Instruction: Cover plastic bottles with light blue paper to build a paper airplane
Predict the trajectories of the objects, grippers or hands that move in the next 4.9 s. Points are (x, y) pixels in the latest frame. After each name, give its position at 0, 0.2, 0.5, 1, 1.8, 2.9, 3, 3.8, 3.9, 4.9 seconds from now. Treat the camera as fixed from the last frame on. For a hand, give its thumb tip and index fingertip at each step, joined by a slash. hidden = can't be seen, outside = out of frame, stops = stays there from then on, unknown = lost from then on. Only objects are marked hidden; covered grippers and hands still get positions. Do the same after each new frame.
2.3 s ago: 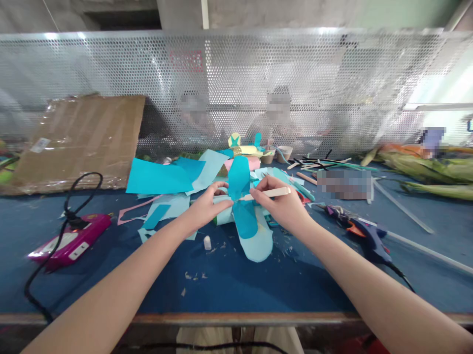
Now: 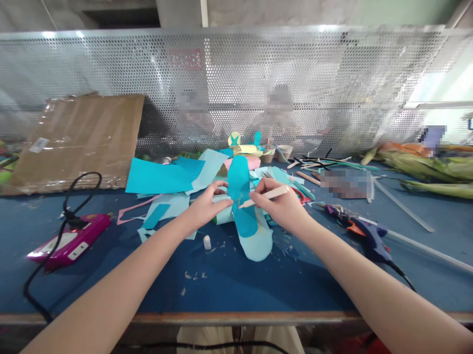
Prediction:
white marker pen: (266, 197) (265, 197) (265, 196) (265, 197) (264, 196) (281, 184) (276, 185) (269, 193) stops
right hand: (249, 194)/(258, 201) (248, 194)/(256, 200) (247, 194)/(257, 201) (248, 195)/(258, 202) (248, 193)/(257, 199) (268, 169)/(272, 186) (266, 171)/(273, 190) (256, 185)/(267, 196) stops

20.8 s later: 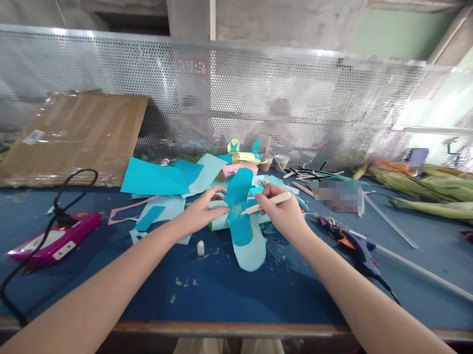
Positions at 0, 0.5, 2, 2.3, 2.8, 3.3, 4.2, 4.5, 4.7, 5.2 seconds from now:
right hand: (256, 196)/(265, 206) (256, 197)/(266, 206) (249, 200)/(259, 209) stops

